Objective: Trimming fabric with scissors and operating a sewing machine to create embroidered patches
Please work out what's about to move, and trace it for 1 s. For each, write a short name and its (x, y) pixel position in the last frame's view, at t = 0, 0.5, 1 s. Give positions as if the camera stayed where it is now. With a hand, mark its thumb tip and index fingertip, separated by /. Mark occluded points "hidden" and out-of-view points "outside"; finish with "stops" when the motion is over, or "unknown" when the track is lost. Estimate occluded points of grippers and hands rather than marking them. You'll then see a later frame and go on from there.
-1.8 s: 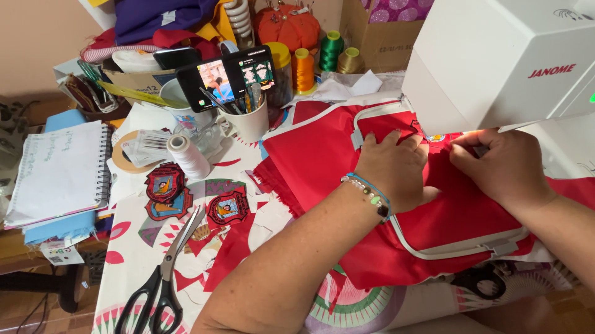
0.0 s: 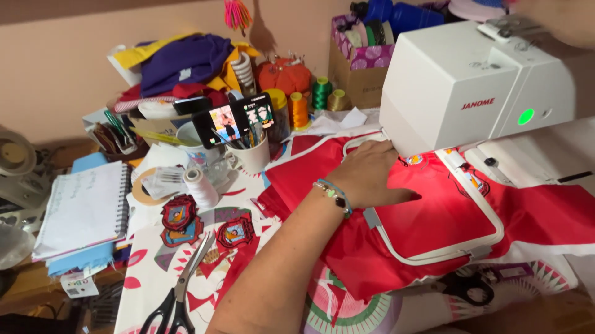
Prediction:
left hand: (421, 198)/(401, 153) (428, 201)/(405, 152) (380, 180)/(370, 158)

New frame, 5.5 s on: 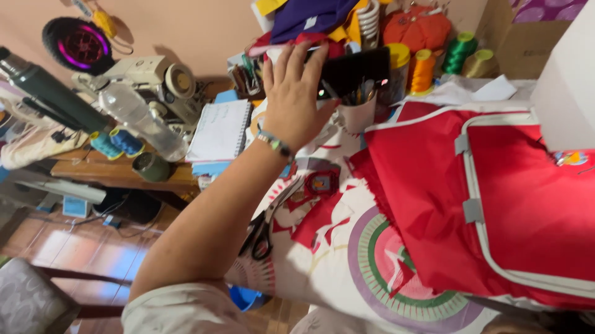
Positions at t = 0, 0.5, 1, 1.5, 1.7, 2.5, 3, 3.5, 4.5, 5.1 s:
black-handled scissors: (521, 309) (521, 309) (557, 322) outside outside outside outside outside outside (386, 277)
red embroidered patch: (321, 183) (321, 183) (324, 180) (335, 182) (339, 184) (361, 286) (392, 310) (386, 305) (367, 286) (367, 286)
left hand: (336, 103)/(324, 50) (287, 230)/(285, 211) (328, 186)/(329, 181) (333, 184)/(328, 178) (336, 191)/(330, 183) (366, 295)/(367, 285) (394, 314)/(398, 307) (395, 314)/(400, 321) (285, 176)/(265, 169) (284, 158)/(255, 150)

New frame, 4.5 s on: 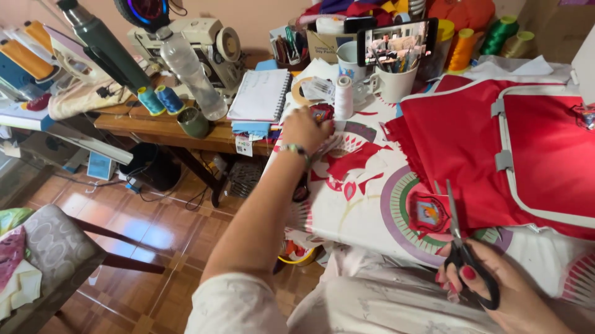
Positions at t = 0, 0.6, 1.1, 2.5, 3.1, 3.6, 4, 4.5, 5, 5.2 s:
black-handled scissors: (460, 249) (420, 213) (404, 194) hidden (420, 215) stops
stack of red embroidered patches: (321, 114) (320, 110) (320, 107) (353, 211) (331, 216) (343, 207) (347, 193) (317, 178) (341, 164) (319, 134)
left hand: (332, 124)/(313, 119) (327, 114)/(300, 106) (322, 113)/(310, 98) (339, 240)/(356, 205) (317, 240)/(335, 224) (328, 230)/(338, 213) (331, 212)/(341, 196) (283, 188)/(305, 186) (335, 171)/(333, 160) (315, 139)/(312, 134)
right hand: (463, 270)/(442, 255) (415, 237)/(421, 213) (404, 226)/(410, 199) (352, 217)/(365, 205) (350, 220)/(355, 217) (359, 211)/(368, 213) (369, 198)/(371, 196) (334, 185)/(340, 188) (358, 175)/(357, 170) (369, 207)/(364, 190)

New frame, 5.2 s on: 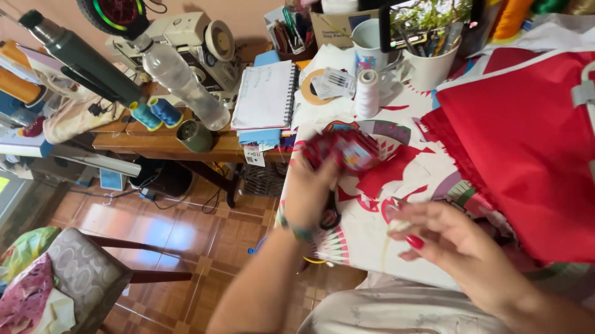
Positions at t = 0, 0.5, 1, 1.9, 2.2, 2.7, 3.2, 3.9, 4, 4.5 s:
black-handled scissors: (477, 237) (477, 237) (477, 237) (457, 240) (472, 252) outside (553, 329) (534, 327) (532, 333) (526, 327)
red embroidered patch: (457, 217) (457, 217) (457, 217) (457, 217) (457, 217) (450, 229) (441, 245) (461, 247) (456, 243) (456, 247)
stack of red embroidered patches: (342, 151) (329, 124) (333, 130) stops
left hand: (337, 156)/(332, 148) (321, 124)/(310, 121) (316, 107)/(301, 107) (451, 254)/(444, 242) (456, 253)/(444, 237) (469, 236)/(470, 208) (448, 246)/(434, 241) (480, 267)/(488, 261) (474, 261)/(484, 260) (475, 264)/(487, 263)
right hand: (417, 242)/(406, 216) (486, 292)/(473, 274) (503, 268)/(491, 243) (479, 264)/(472, 236) (501, 279)/(492, 245) outside outside/(547, 317) outside/(506, 318) outside/(492, 300) outside/(483, 298)

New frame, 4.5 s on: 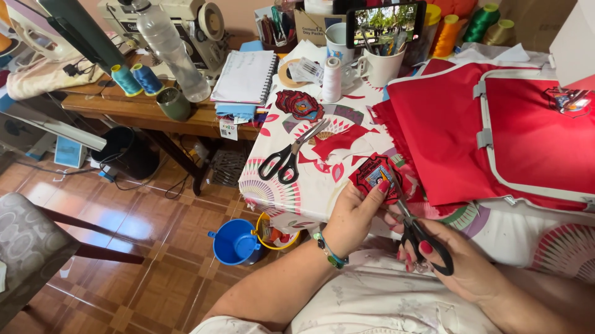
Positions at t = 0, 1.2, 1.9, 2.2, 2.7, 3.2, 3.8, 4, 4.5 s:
red embroidered patch: (377, 179) (377, 178) (378, 183) (379, 184) (380, 187) (381, 190) (384, 195) stops
left hand: (385, 184)/(395, 188) (388, 186)/(395, 191) (387, 191)/(395, 195) (386, 193)/(394, 194) (390, 193)/(396, 198) (392, 195)/(397, 203) (392, 201)/(399, 202) (395, 205)/(400, 204) (394, 206)/(400, 204)
right hand: (423, 246)/(392, 220) (423, 241)/(393, 217) (423, 236)/(397, 226) (419, 235)/(394, 228) (419, 235)/(396, 217) (419, 236)/(396, 229) (421, 245)/(404, 230) (418, 248)/(406, 230) (424, 253)/(411, 234)

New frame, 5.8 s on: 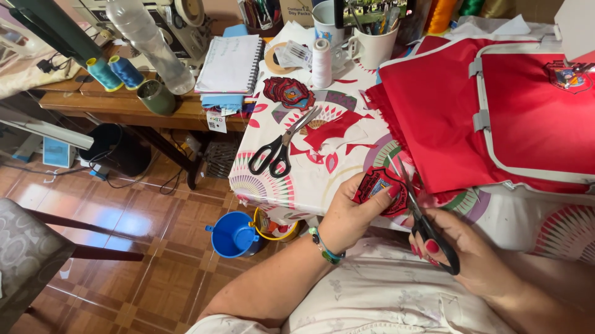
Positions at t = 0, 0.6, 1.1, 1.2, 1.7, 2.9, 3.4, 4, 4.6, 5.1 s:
black-handled scissors: (420, 221) (422, 222) (422, 228) (421, 228) (419, 231) (416, 238) (415, 236) (414, 237) (418, 234) (420, 233)
red embroidered patch: (382, 192) (382, 194) (378, 194) (378, 195) (375, 198) (373, 209) (377, 210) (381, 215) (389, 215) (392, 223)
left hand: (392, 190)/(395, 187) (393, 195)/(396, 193) (389, 196)/(394, 193) (390, 198)/(395, 195) (387, 202)/(393, 198) (387, 216)/(381, 216) (390, 216)/(389, 215) (393, 222)/(398, 218) (383, 201)/(383, 199) (389, 206)/(390, 205)
right hand: (426, 243)/(410, 223) (427, 247)/(409, 226) (426, 252)/(409, 232) (425, 252)/(407, 230) (424, 255)/(408, 235) (419, 266)/(404, 238) (421, 258)/(403, 241) (423, 259)/(404, 244) (424, 256)/(404, 230) (425, 255)/(401, 231)

